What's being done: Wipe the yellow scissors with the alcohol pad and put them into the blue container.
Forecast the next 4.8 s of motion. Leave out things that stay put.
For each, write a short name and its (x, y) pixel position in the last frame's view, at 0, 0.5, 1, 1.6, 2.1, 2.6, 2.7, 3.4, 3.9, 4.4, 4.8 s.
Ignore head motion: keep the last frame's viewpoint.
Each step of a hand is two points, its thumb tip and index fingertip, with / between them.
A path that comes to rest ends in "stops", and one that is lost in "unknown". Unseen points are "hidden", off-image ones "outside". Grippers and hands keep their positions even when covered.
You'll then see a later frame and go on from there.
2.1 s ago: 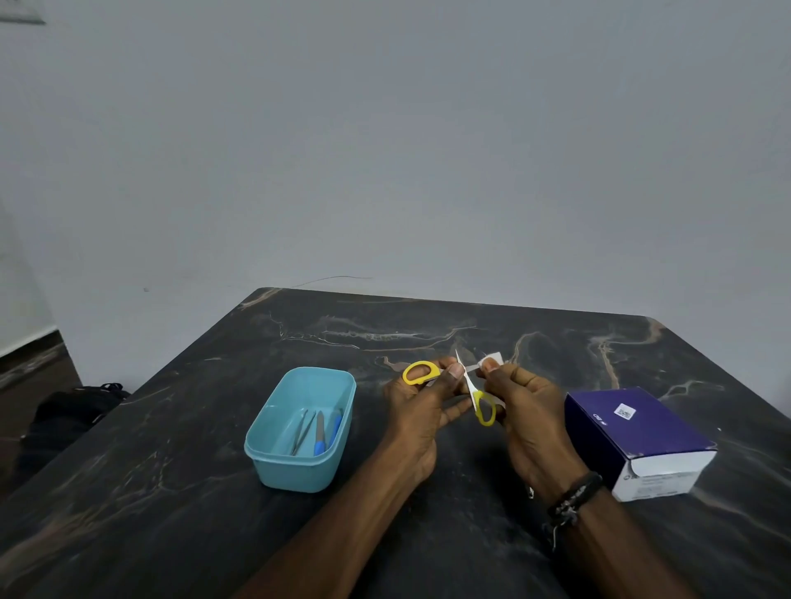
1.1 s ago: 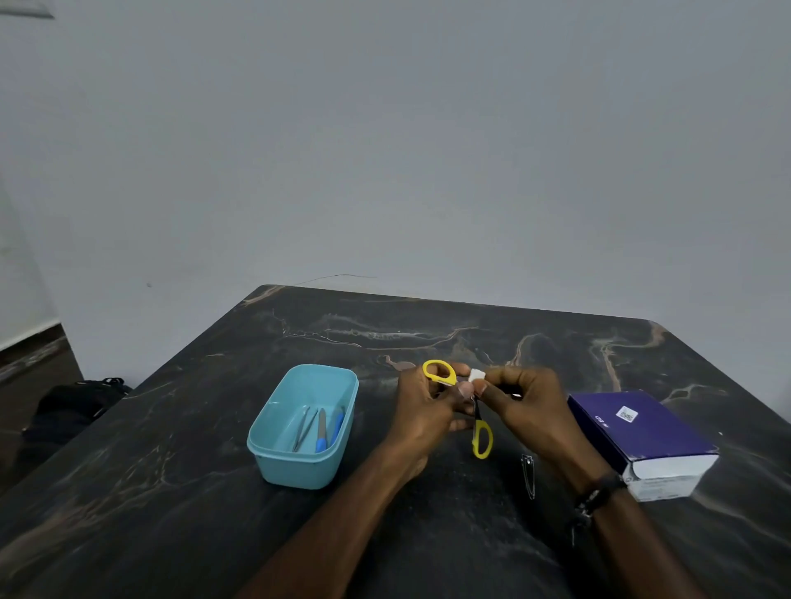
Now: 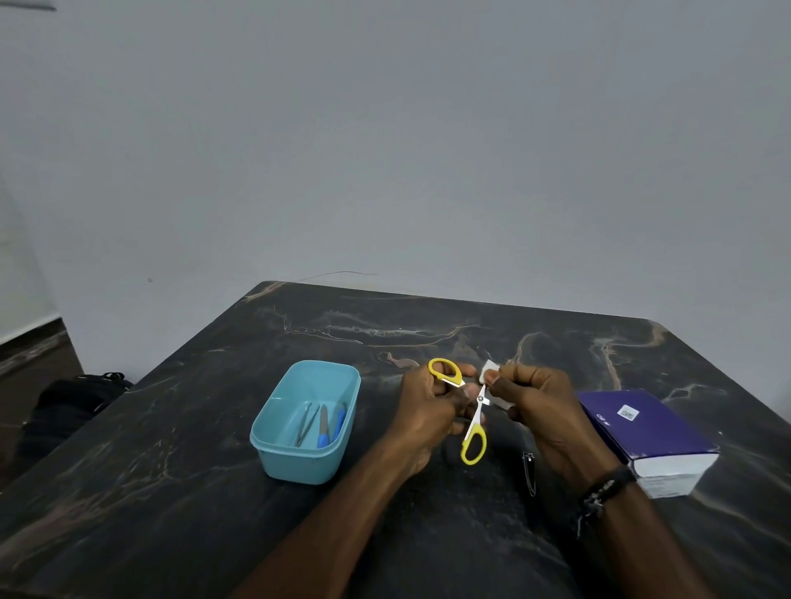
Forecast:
yellow-handled scissors: (475, 398) (474, 384) (475, 359) (453, 359) (459, 369) (469, 375) stops
left hand: (474, 387)/(474, 374) (477, 377)/(475, 375) (483, 380)/(480, 375) (457, 367)/(456, 365) (459, 375)/(457, 371) (468, 380)/(466, 377) (469, 381)/(468, 379) (475, 386)/(473, 384) (474, 382)/(472, 382) stops
right hand: (484, 374)/(481, 388) (486, 370)/(485, 383) (489, 364)/(485, 369) (496, 358)/(487, 363) (482, 367)/(469, 372) (481, 366)/(470, 367) (486, 365)/(475, 364) (479, 367)/(467, 372) (481, 363)/(471, 366) (479, 370)/(466, 368) (484, 370)/(472, 369)

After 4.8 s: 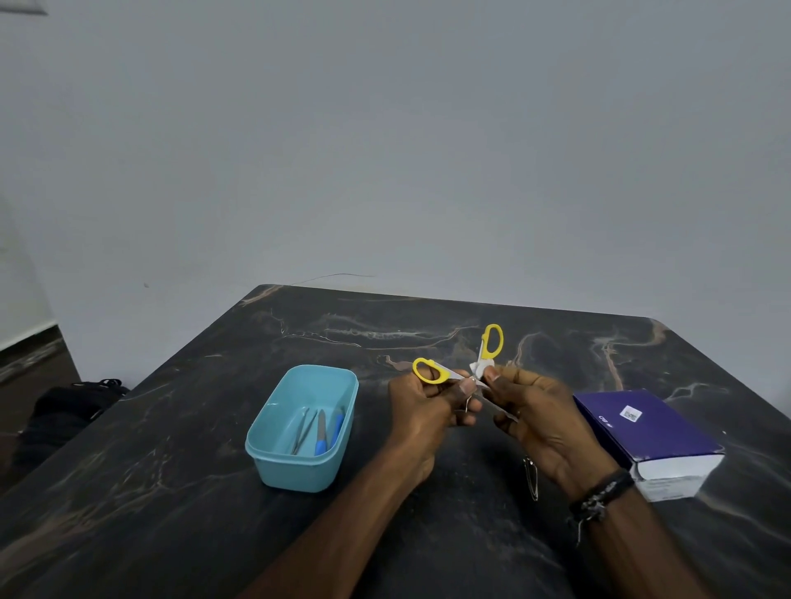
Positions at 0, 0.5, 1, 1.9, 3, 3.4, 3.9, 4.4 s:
yellow-handled scissors: (471, 382) (474, 384) (470, 383) (477, 385) (468, 380) (461, 374) (444, 360) (433, 354)
small white alcohol pad: (482, 368) (480, 370) (476, 371) (493, 363) (507, 366) (502, 366) (501, 367) (468, 383)
left hand: (470, 383)/(468, 383) (474, 388)/(472, 387) (469, 387)/(467, 387) (475, 393)/(474, 391) (467, 379)/(468, 383) (459, 374)/(460, 378) (451, 357)/(453, 363) (450, 364)/(452, 355)
right hand: (483, 372)/(472, 371) (481, 370)/(471, 371) (473, 374)/(465, 379) (488, 363)/(477, 372) (492, 366)/(486, 370) (487, 368)/(480, 375) (485, 371)/(481, 380) (462, 390)/(460, 398)

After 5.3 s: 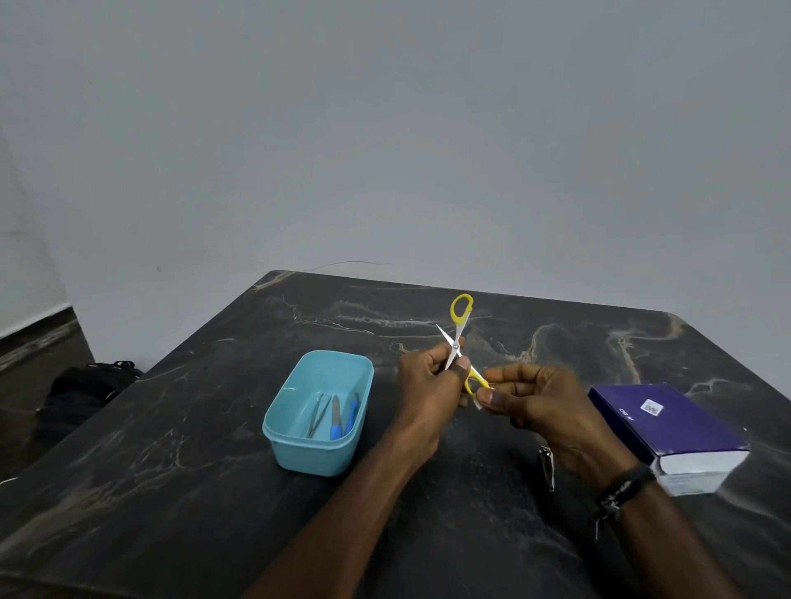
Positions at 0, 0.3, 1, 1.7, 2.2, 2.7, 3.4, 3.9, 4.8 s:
yellow-handled scissors: (457, 347) (447, 346) (469, 360) (472, 361) (477, 365) (493, 371) (500, 379) (491, 375) (499, 377)
small white alcohol pad: (480, 400) (478, 393) (480, 395) (482, 387) (482, 380) (494, 372) (508, 363) (503, 362) (525, 350)
left hand: (463, 358)/(475, 349) (454, 355)/(467, 356) (467, 372)/(478, 360) (471, 375)/(481, 359) (476, 373)/(483, 362) (494, 399)/(506, 374) (496, 411)/(513, 368) (486, 376)/(495, 378) (492, 378)/(497, 380)
right hand: (478, 396)/(483, 379) (480, 387)/(485, 384) (480, 387)/(487, 373) (477, 398)/(482, 389) (481, 389)/(483, 379) (491, 378)/(491, 374) (505, 369)/(509, 359) (507, 367)/(505, 361) (514, 355)/(507, 356)

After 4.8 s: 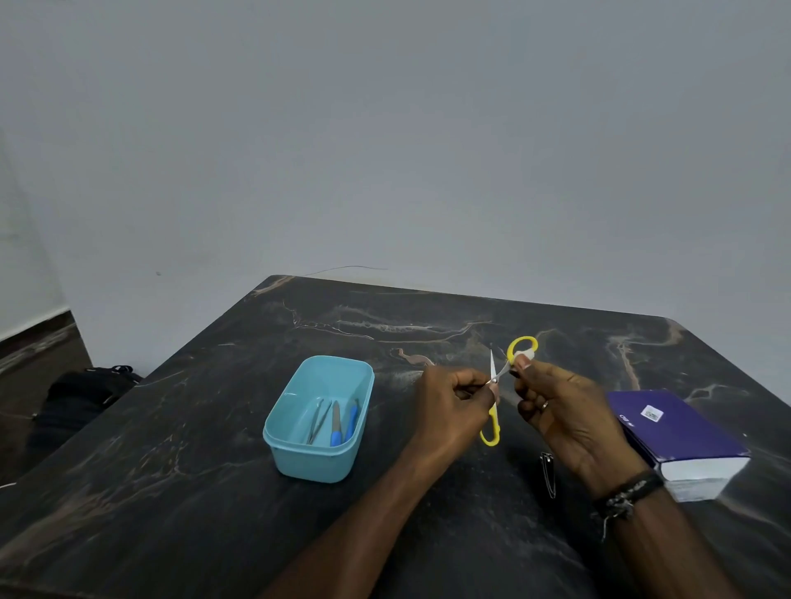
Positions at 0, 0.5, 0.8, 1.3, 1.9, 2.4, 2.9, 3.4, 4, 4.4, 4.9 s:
yellow-handled scissors: (499, 383) (501, 387) (499, 386) (505, 388) (502, 368) (454, 349) (451, 357) (461, 369) (474, 372) (490, 358) (496, 362)
small white alcohol pad: (525, 356) (527, 355) (513, 361) (537, 358) (537, 360) (480, 384) (486, 385) (476, 400) (481, 394) (494, 382) (508, 367)
left hand: (492, 384)/(497, 386) (496, 388)/(500, 393) (495, 389)/(500, 390) (501, 390)/(507, 395) (491, 370)/(499, 376) (457, 342)/(458, 347) (454, 344)/(458, 345) (467, 352)/(471, 352) (480, 353)/(488, 367) (477, 351)/(483, 346) (488, 369)/(483, 351)
right hand: (514, 361)/(507, 362) (514, 358)/(510, 362) (503, 368)/(497, 372) (525, 362)/(528, 360) (520, 363)/(519, 361) (479, 383)/(474, 394) (473, 393)/(471, 401) (464, 412)/(462, 418) (470, 404)/(469, 415) (484, 379)/(479, 391) (497, 372)/(495, 382)

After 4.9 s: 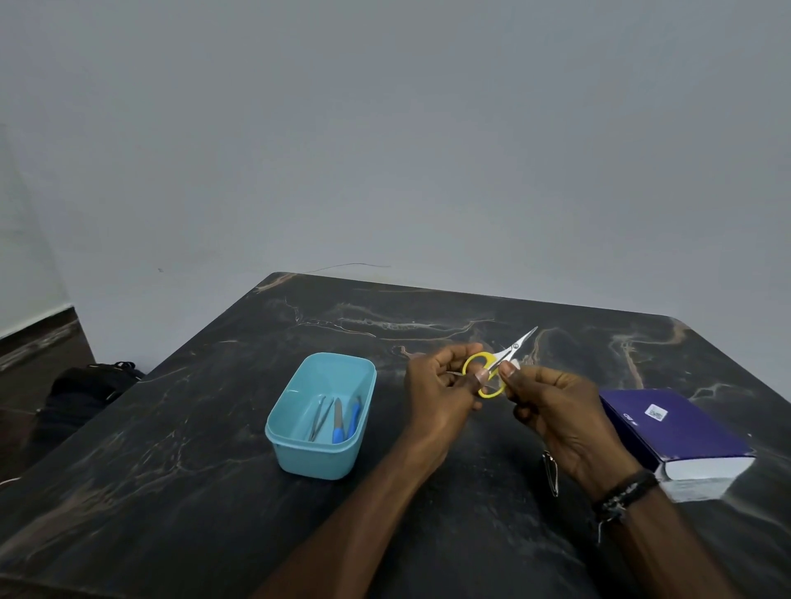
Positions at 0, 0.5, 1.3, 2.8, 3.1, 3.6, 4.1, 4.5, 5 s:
yellow-handled scissors: (499, 361) (507, 369) (509, 375) (510, 387) (483, 377) (474, 339) (339, 368) (327, 412) (323, 420)
small white alcohol pad: (512, 366) (521, 360) (534, 364) (555, 348) (565, 345) (540, 349) stops
left hand: (491, 367)/(486, 349) (498, 380)/(492, 359) (497, 379)/(498, 361) (512, 388)/(508, 376) (486, 371)/(494, 364) (472, 321)/(472, 321) (351, 338)/(337, 355) (341, 392)/(310, 397) (422, 347)/(421, 324)
right hand: (500, 370)/(498, 380) (506, 364)/(499, 369) (529, 347)/(525, 356) (546, 342)/(537, 351) (564, 339)/(552, 345) (541, 342)/(524, 348) (540, 338)/(521, 347) (546, 338)/(527, 342) (550, 340)/(532, 338)

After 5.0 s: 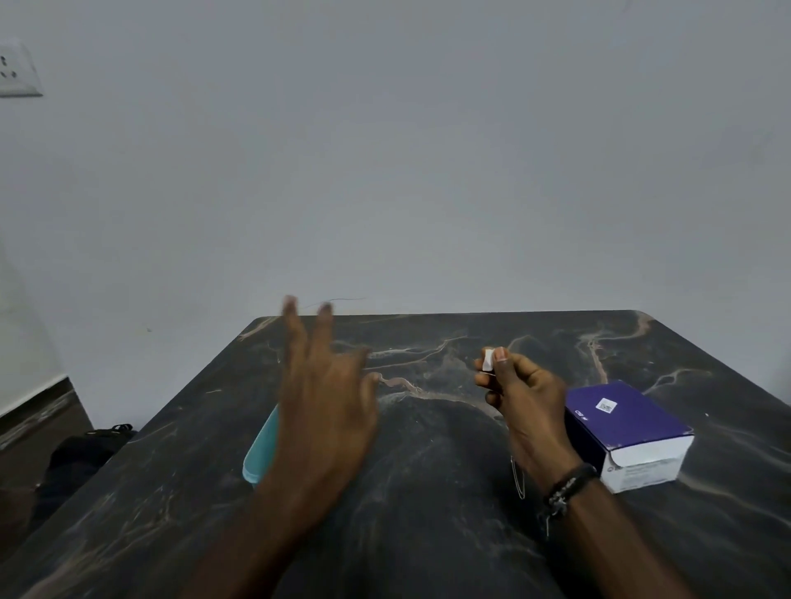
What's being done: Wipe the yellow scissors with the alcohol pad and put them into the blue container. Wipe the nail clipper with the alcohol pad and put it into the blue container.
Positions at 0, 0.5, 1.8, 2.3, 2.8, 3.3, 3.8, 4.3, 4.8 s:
small white alcohol pad: (489, 359) (499, 358) (443, 403) (436, 399) (444, 397) (451, 394) (459, 392) (468, 380) (456, 403)
silver nail clipper: (518, 478) (515, 464) (436, 405) (438, 403) (442, 408) (446, 424) (458, 430) (447, 400) (449, 400)
left hand: (375, 374)/(372, 354) (508, 470)/(495, 453) (430, 383)/(436, 382) (436, 376)/(442, 384) (433, 377)/(449, 392) (444, 392)/(455, 417) (459, 417)/(472, 416) (446, 400)/(453, 382) (452, 398)/(457, 384)
right hand: (498, 352)/(483, 351) (506, 350)/(493, 351) (441, 393)/(437, 402) (434, 403)/(428, 419) (440, 409)/(438, 420) (462, 394)/(459, 409) (462, 388)/(458, 403) (472, 383)/(471, 368) (458, 396)/(454, 391)

